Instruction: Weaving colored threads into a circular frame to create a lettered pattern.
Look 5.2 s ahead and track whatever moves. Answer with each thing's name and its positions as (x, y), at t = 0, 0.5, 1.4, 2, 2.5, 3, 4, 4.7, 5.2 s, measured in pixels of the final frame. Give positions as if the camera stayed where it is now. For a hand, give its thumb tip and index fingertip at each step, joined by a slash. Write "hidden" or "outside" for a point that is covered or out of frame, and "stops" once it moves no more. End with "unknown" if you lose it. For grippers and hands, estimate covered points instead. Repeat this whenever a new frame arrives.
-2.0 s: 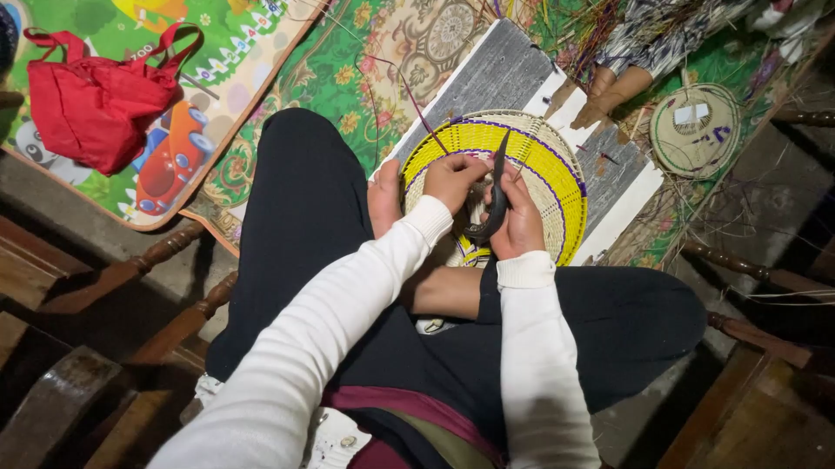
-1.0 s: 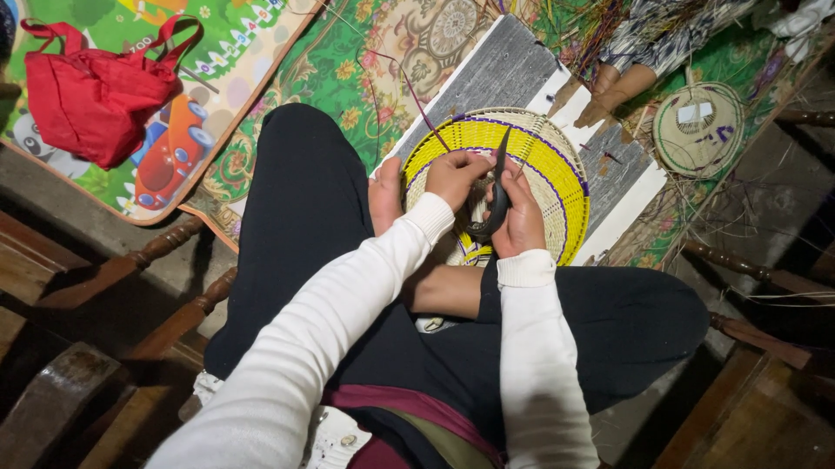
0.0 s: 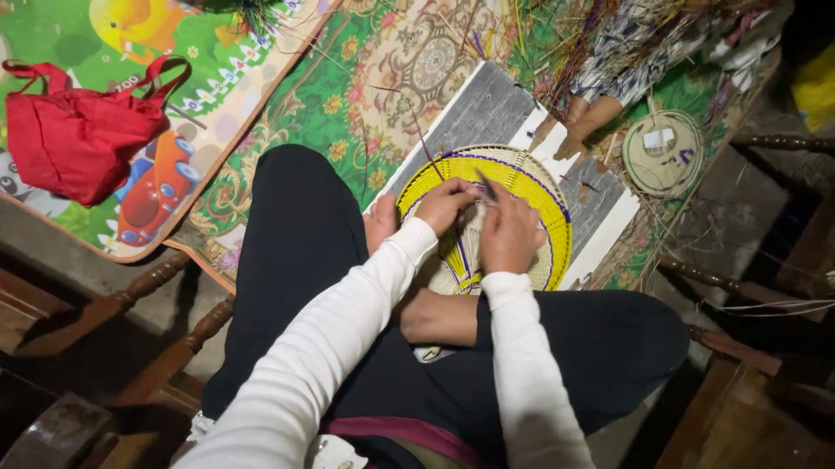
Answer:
curved black knife: (488, 189) (562, 189) (573, 218) stops
purple straw strand: (428, 151) (421, 152) (423, 153) (425, 154) (427, 158) (429, 152) (434, 146) (444, 151) (449, 150)
left hand: (477, 197)/(477, 196) (489, 200)/(486, 195) (491, 201)/(487, 198) (485, 199)/(483, 196) (479, 193)/(476, 196) (472, 200)/(462, 201) (473, 200)/(465, 202) (473, 202)/(461, 205) (481, 204)/(467, 192)
right hand: (493, 209)/(491, 185) (562, 200)/(576, 201) (499, 194)/(504, 194) (512, 179)/(513, 199) (509, 206)/(519, 210) (505, 205)/(516, 206) (499, 211)/(510, 211) (500, 211)/(512, 211) (508, 209)/(521, 211)

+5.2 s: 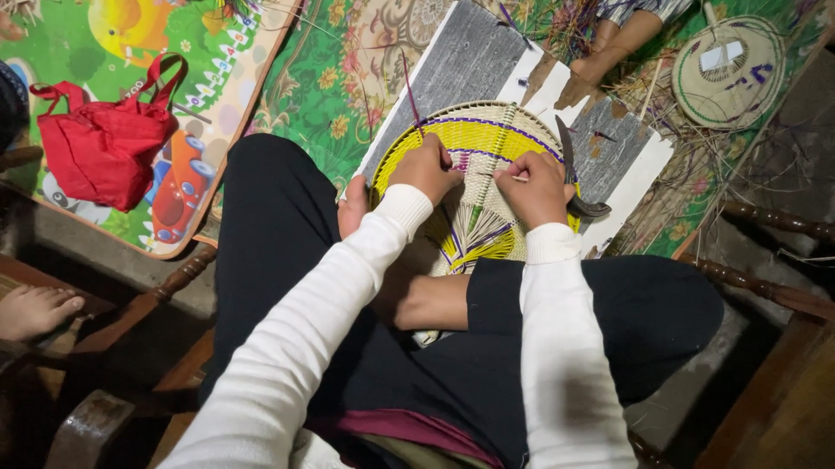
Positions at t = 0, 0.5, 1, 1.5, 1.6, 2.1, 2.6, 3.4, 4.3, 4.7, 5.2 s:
purple straw strand: (417, 120) (420, 124) (411, 124) (405, 131) (404, 136) (398, 133) (390, 131) (411, 142) (411, 152) (422, 172) (480, 174)
left hand: (461, 178)/(444, 166) (469, 179)/(448, 163) (464, 172)/(448, 162) (453, 162)/(445, 158) (438, 158)/(434, 152) (444, 166)/(429, 155) (436, 179)/(430, 171) (464, 222)/(471, 181) (462, 240)/(465, 198) stops
right hand: (495, 179)/(511, 180) (497, 175)/(514, 177) (480, 183)/(489, 175) (475, 181)/(483, 177) (473, 180)/(483, 177) (513, 178)/(525, 171) (482, 176)/(500, 178) (489, 174)/(513, 178) (491, 184)/(509, 183) (536, 183)/(545, 145) (572, 170)/(589, 163)

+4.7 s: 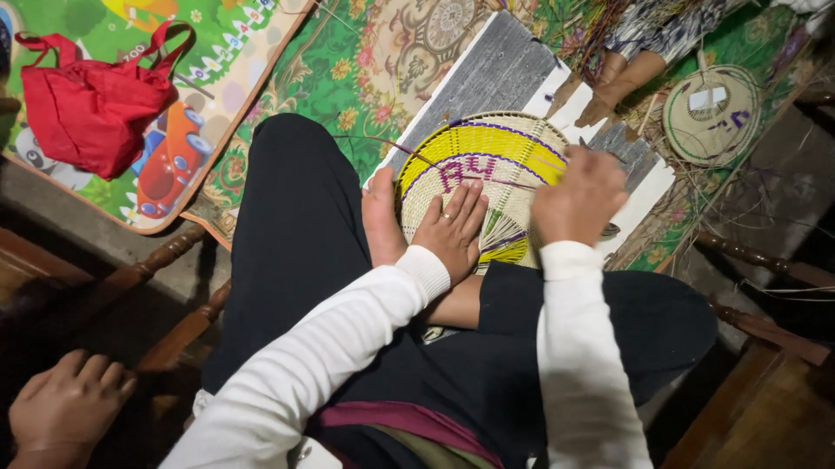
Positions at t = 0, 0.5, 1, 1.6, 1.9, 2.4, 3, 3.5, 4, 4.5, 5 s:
purple straw strand: (446, 169) (497, 178) (474, 177) (481, 180) (475, 178) (453, 169) (480, 179) (490, 180) (500, 180) (489, 180) (484, 179)
right hand: (555, 192)/(570, 156) (586, 183)/(602, 179) (516, 189)/(531, 187) (542, 185)/(553, 185) (513, 183)/(532, 183) (513, 185)/(528, 183) (544, 185)/(556, 188) (558, 183)/(573, 187) (567, 187)/(581, 189) (550, 181)/(569, 178) (512, 186)/(528, 182)

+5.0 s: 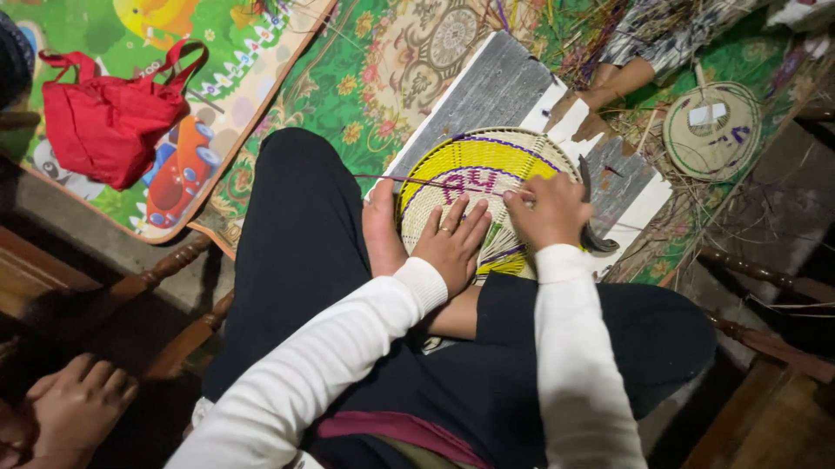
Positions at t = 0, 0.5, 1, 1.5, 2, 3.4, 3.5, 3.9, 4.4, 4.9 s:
curved black knife: (588, 219) (588, 219) (588, 219) (588, 219) (588, 219) (588, 219) (588, 219) (588, 219) (588, 219) (587, 196)
purple straw strand: (483, 191) (490, 193) (497, 193) (506, 196) (510, 197) (513, 197) (513, 198) (521, 200) (553, 209) (553, 209)
left hand: (476, 253)/(489, 216) (477, 252)/(489, 215) (476, 251)/(489, 214) (476, 251)/(488, 214) (476, 252)/(489, 214) (477, 251)/(489, 214) (477, 251)/(489, 214) (478, 252)/(489, 214) (466, 222)/(475, 214) (460, 215)/(467, 209)
right hand: (510, 199)/(526, 194) (515, 196)/(527, 198) (513, 196)/(524, 199) (526, 198)/(540, 202) (524, 198)/(539, 200) (519, 196)/(526, 198) (519, 196)/(524, 198) (525, 190)/(546, 183) (496, 225)/(497, 231) (564, 204)/(596, 210)

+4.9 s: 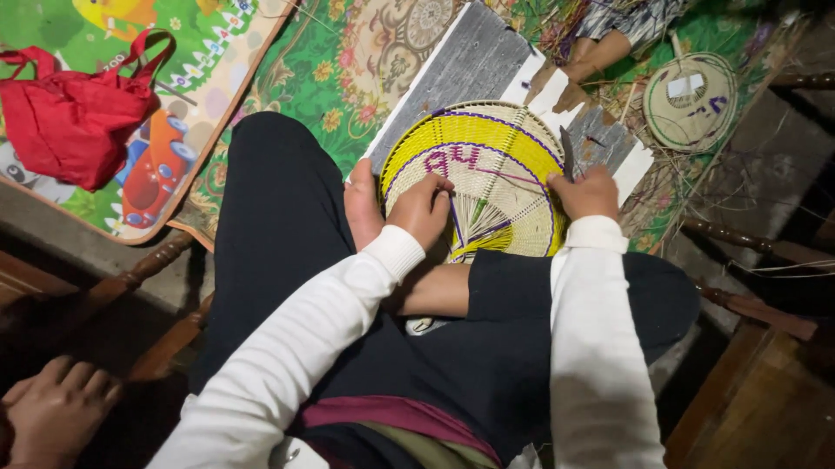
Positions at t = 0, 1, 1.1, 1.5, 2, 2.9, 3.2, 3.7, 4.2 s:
curved black knife: (569, 167) (447, 212) (458, 197) (446, 173) (466, 173) (471, 181) stops
purple straw strand: (519, 182) (519, 182) (519, 182) (519, 182) (540, 174) (556, 176) stops
left hand: (444, 194)/(450, 188) (453, 179)/(451, 192) (461, 186)/(458, 204) (463, 192)/(454, 208) (454, 183)/(443, 191) (462, 190)/(452, 198) stops
right hand: (548, 179)/(580, 183) (460, 199)/(464, 212) (460, 197)/(460, 210) (502, 196)/(511, 211) (506, 171)/(510, 164) (493, 173)/(502, 173) stops

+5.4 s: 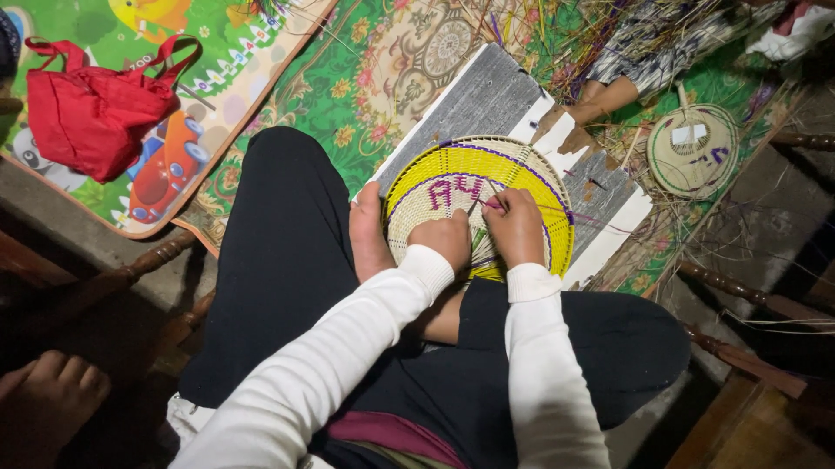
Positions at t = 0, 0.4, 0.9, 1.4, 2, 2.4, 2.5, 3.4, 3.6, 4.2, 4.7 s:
curved black knife: (470, 212) (473, 210) (478, 206) (475, 208) (472, 208) (482, 209) (493, 205) (544, 209) stops
purple straw strand: (543, 207) (547, 192) (549, 180) (548, 199) (534, 197) (588, 189) (613, 199) (594, 198) (597, 204) (561, 229) (556, 230)
left hand: (465, 229)/(456, 231) (463, 227)/(457, 230) (459, 225)/(457, 229) (460, 225)/(456, 227) (459, 222)/(458, 227) (474, 224)/(462, 225) (491, 210)/(476, 219) (494, 241)/(495, 195) (491, 278)/(505, 252) (481, 256)/(474, 209) (478, 253)/(475, 206)
right hand: (486, 209)/(493, 206) (489, 196)/(495, 192) (486, 187)/(492, 184) (482, 217)/(485, 213) (490, 201)/(490, 201) (573, 187)/(579, 182) (587, 187)/(598, 183) (566, 191)/(577, 186) (556, 194)/(565, 189) (524, 218)/(526, 213) (515, 222)/(518, 218)

